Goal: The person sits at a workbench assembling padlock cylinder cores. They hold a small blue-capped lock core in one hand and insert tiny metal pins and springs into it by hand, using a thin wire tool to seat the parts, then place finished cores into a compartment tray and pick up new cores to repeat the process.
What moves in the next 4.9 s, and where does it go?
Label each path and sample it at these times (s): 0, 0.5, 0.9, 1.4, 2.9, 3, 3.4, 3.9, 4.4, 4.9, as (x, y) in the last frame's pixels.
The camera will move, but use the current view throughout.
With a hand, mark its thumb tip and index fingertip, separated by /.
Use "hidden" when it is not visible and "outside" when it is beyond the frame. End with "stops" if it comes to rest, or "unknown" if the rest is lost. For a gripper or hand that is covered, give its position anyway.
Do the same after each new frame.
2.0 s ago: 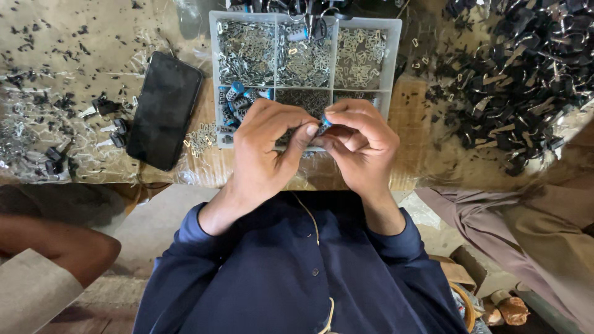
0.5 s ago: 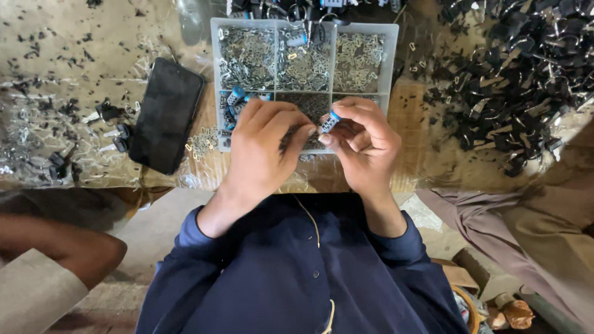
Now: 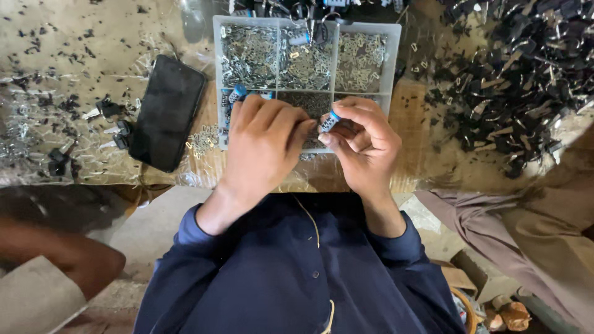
blue-capped lock core: (329, 122) (328, 125) (322, 128) (330, 123) (377, 201) (378, 199) (412, 192) (402, 174) (341, 208) (286, 208)
pair of black-headed keys on a ring: hidden hidden hidden hidden hidden hidden (349, 230) (386, 174) stops
left hand: (307, 122)/(301, 118) (312, 131)/(310, 126) (309, 135)/(305, 128) (301, 121)/(307, 108) unknown
right hand: (323, 136)/(336, 110) (320, 137)/(333, 115) (321, 136)/(327, 121) (322, 138)/(338, 111) (368, 211)/(387, 197) (369, 210)/(388, 196) (399, 201)/(424, 191) (388, 181)/(413, 168) (336, 220)/(346, 198) (285, 219)/(284, 199)

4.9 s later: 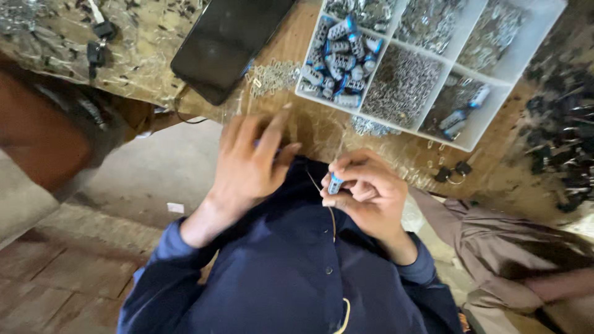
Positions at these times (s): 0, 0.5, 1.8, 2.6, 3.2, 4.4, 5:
blue-capped lock core: (335, 183) (341, 176) (355, 203) (374, 209) (378, 195) (373, 203) (386, 207)
left hand: (294, 142)/(286, 102) (303, 156)/(292, 109) (354, 204)/(357, 186) (364, 180)/(382, 145) (333, 174)/(349, 172) (367, 204)/(375, 180) (352, 181)/(367, 178)
right hand: (328, 194)/(337, 172) (333, 191)/(344, 170) (348, 215)/(362, 193) (367, 215)/(381, 197) (368, 204)/(384, 186) (361, 217)/(379, 196) (374, 214)/(392, 197)

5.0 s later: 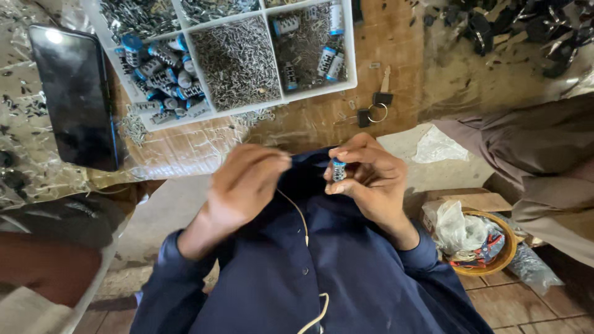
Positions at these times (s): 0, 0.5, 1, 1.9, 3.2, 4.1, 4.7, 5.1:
blue-capped lock core: (339, 170) (314, 167) (362, 176) (282, 189) (297, 177) (294, 167) (366, 167) (348, 163)
left hand: (282, 165)/(286, 157) (300, 188)/(305, 176) (309, 150)/(319, 129) (266, 199)/(262, 172) (207, 162)/(162, 138) (277, 182)/(277, 178) (337, 144)/(335, 105) (294, 168)/(302, 153)
right hand: (333, 181)/(338, 157) (315, 187)/(313, 159) (354, 184)/(363, 161) (292, 199)/(281, 179) (299, 192)/(294, 167) (296, 178)/(295, 154) (355, 181)/(367, 156) (342, 173)/(351, 151)

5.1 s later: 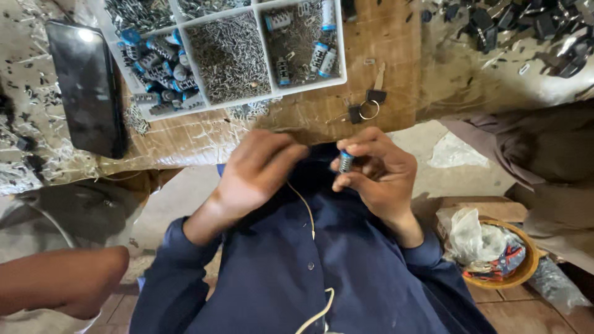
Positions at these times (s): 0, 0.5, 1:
blue-capped lock core: (345, 161) (308, 177) (410, 153)
left hand: (290, 164)/(298, 149) (297, 189)/(300, 181) (355, 151)/(360, 135)
right hand: (340, 172)/(349, 150) (310, 192)/(310, 166) (407, 164)/(411, 140)

